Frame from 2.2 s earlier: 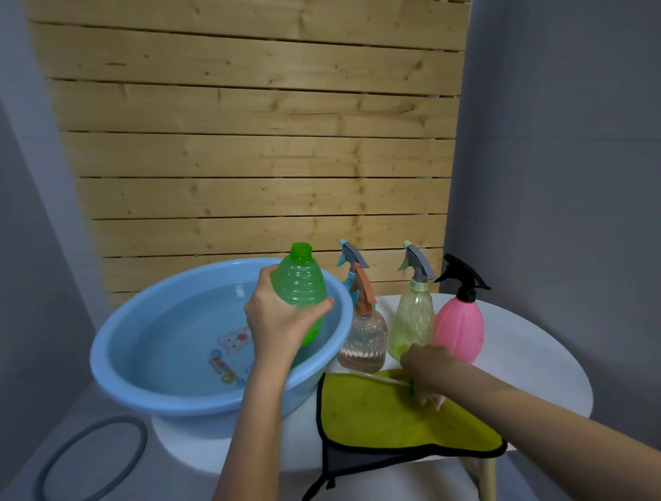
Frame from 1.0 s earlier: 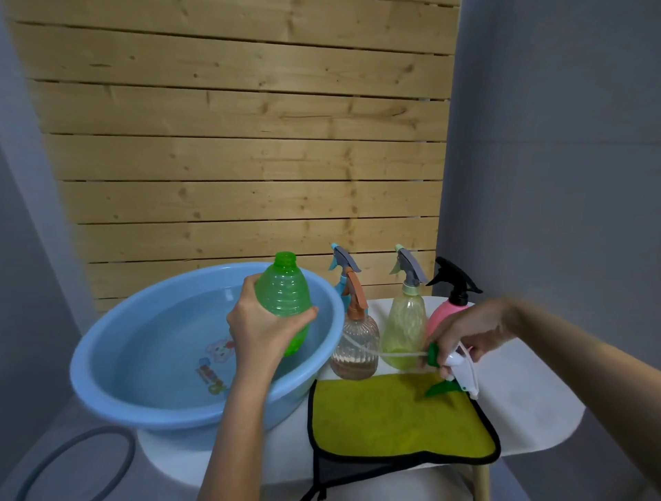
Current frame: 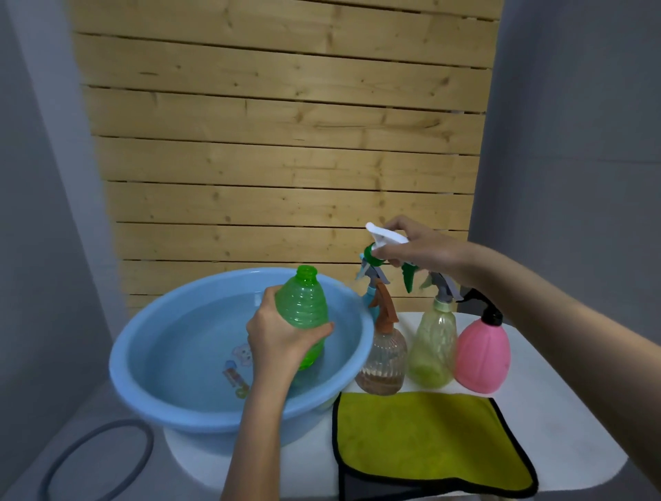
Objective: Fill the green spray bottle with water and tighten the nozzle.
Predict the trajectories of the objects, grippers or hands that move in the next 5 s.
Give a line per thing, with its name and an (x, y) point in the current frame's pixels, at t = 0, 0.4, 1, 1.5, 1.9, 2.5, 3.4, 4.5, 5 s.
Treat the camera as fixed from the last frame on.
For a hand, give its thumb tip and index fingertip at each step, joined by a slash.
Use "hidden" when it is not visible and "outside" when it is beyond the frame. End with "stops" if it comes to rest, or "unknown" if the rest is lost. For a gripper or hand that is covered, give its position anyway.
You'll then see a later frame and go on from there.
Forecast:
green ribbed spray bottle: (304, 312) (269, 313) (205, 313) (189, 311) (193, 315) (198, 318) (203, 320) (208, 319) (209, 315)
white and green spray nozzle: (390, 245) (344, 231) (286, 230) (257, 251) (266, 249) (310, 241) (304, 235) (227, 256) (215, 247)
left hand: (334, 320)/(294, 290) (305, 317)/(261, 293) (240, 318)/(194, 294) (227, 314)/(181, 290) (227, 316)/(183, 293) (230, 322)/(188, 297) (233, 330)/(195, 300) (236, 326)/(203, 300) (240, 324)/(208, 298)
right hand: (371, 247)/(375, 239) (325, 232)/(331, 239) (284, 224)/(280, 223) (263, 253)/(251, 234) (260, 253)/(257, 223) (298, 241)/(299, 244) (293, 235)/(291, 235) (208, 272)/(208, 236) (206, 272)/(184, 261)

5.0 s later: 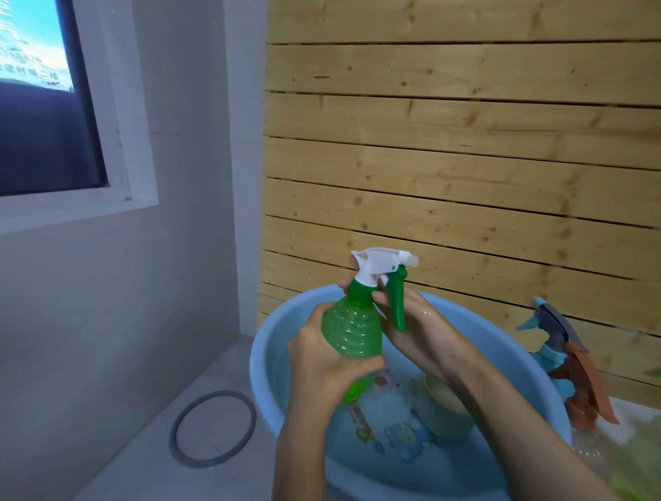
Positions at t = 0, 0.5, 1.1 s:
right hand: (364, 291)/(345, 274) (347, 308)/(354, 283) (349, 304)/(346, 282)

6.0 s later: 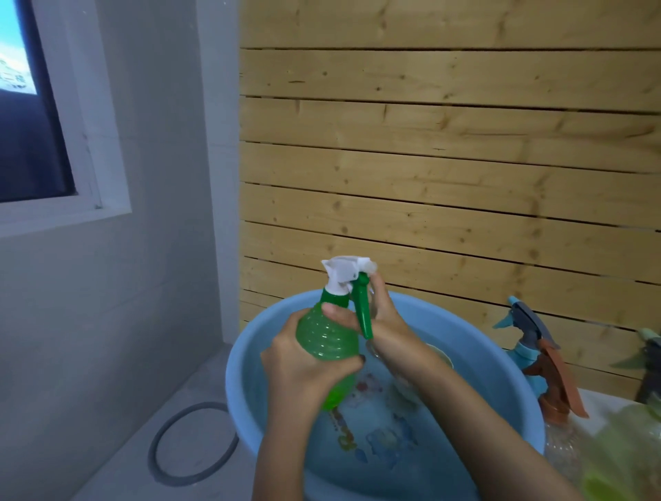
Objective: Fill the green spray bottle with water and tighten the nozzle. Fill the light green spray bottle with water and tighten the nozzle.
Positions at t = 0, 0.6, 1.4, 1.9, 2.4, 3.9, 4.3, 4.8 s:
green ribbed spray bottle: (329, 346) (341, 356) (410, 337) (544, 284) (609, 275) (591, 410) (596, 411) (598, 415)
white and green spray nozzle: (347, 274) (360, 282) (422, 252) (553, 179) (618, 184) (591, 339) (597, 341) (610, 348)
light green translucent spray bottle: (623, 460) (623, 460) (623, 460) (623, 460) (623, 460) (623, 460) (623, 460) outside
gray and pale green spray nozzle: (649, 357) (649, 357) (649, 357) (649, 357) (649, 357) (649, 357) (649, 357) outside
left hand: (359, 355)/(328, 318) (373, 371)/(340, 331) (445, 375)/(409, 298) (430, 377)/(422, 324) (423, 378)/(428, 329) (569, 348)/(547, 277) (568, 360)/(555, 288) (617, 381)/(605, 301)
right hand: (324, 315)/(334, 276) (359, 290)/(317, 276) (423, 277)/(421, 268) (539, 184)/(553, 193) (616, 191)/(633, 184) (585, 349)/(611, 338) (590, 330)/(624, 336) outside

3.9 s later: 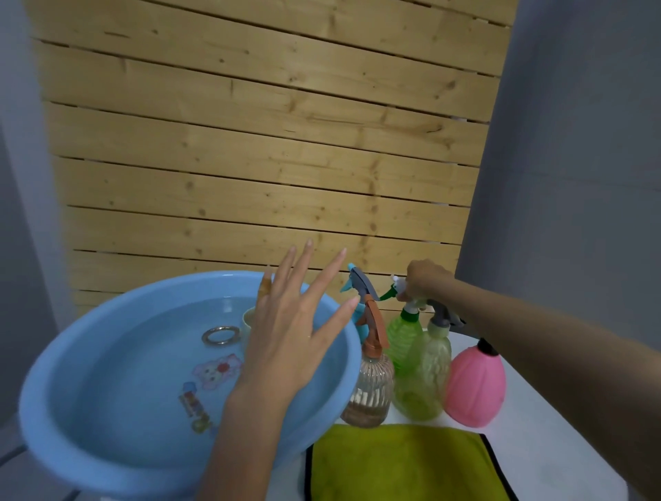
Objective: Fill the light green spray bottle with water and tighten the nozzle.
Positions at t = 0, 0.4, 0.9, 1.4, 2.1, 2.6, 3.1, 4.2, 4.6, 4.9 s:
light green translucent spray bottle: (424, 377) (424, 377) (428, 379) (439, 347) (266, 320) (218, 330) (225, 336) (216, 348) (232, 345) (238, 342)
gray and pale green spray nozzle: (442, 314) (442, 314) (444, 307) (416, 250) (299, 225) (290, 256) (319, 288) (466, 323) (476, 383) (471, 402)
left hand: (352, 299)/(344, 245) (356, 308)/(349, 253) (384, 317)/(378, 260) (423, 335)/(376, 261) (301, 336)/(263, 274) (251, 347)/(234, 276) (252, 363)/(256, 284) (238, 371)/(235, 301) (246, 362)/(236, 295) (249, 370)/(241, 299)
right hand: (397, 298)/(414, 287) (399, 284)/(417, 285) (434, 294)/(435, 299) (403, 239)/(406, 238) (276, 231)/(290, 227) (271, 217)/(285, 252) (327, 309)/(321, 286) (481, 333)/(454, 317) (489, 387)/(469, 376) unknown

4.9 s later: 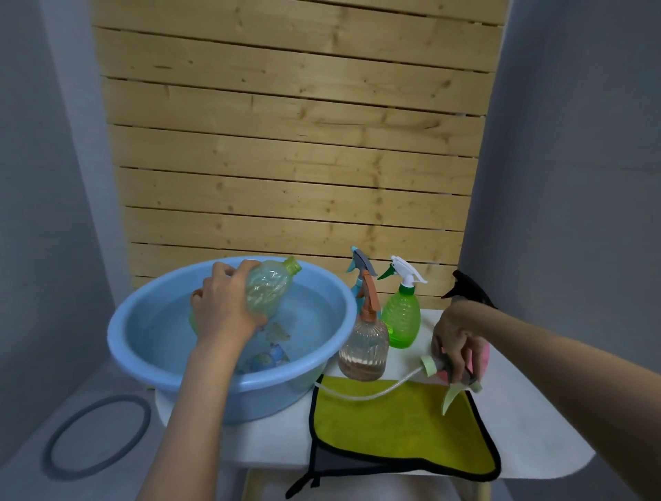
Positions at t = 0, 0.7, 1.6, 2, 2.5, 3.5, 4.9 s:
light green translucent spray bottle: (254, 291) (283, 284) (220, 290) (203, 288) (213, 288) (201, 294) (209, 308)
gray and pale green spray nozzle: (449, 349) (439, 380) stops
cream cup with metal ring handle: (271, 300) (271, 300) (271, 300) (255, 296) (261, 294) (237, 283) (237, 251)
left hand: (264, 319)/(258, 266) (287, 309)/(284, 253) (238, 305)/(211, 272) (220, 297)/(191, 275) (236, 300)/(204, 275) (224, 305)/(188, 290) (238, 322)/(195, 295)

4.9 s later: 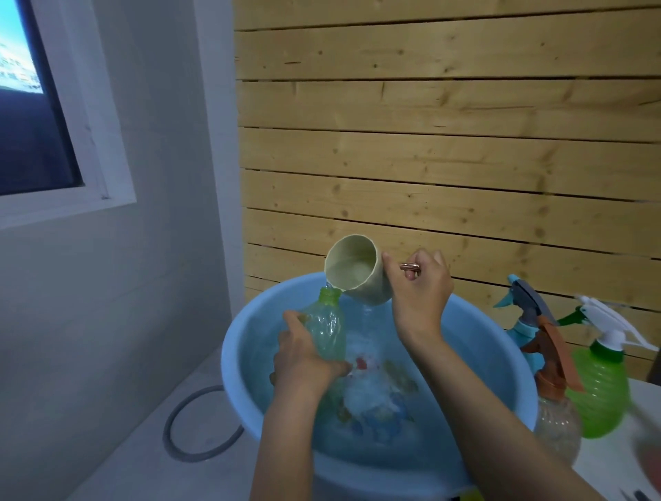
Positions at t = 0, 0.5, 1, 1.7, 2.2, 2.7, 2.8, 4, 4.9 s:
cream cup with metal ring handle: (359, 270) (359, 270) (357, 268) (356, 267) (356, 266) (362, 259) (363, 258) (353, 253) (366, 316)
right hand: (387, 252)/(404, 277) (384, 252)/(404, 274) (381, 253)/(401, 274) (376, 254)/(396, 274) (378, 252)/(398, 273) (385, 248)/(399, 266) (386, 248)/(399, 266) (369, 254)/(382, 272) (390, 310)/(385, 304)

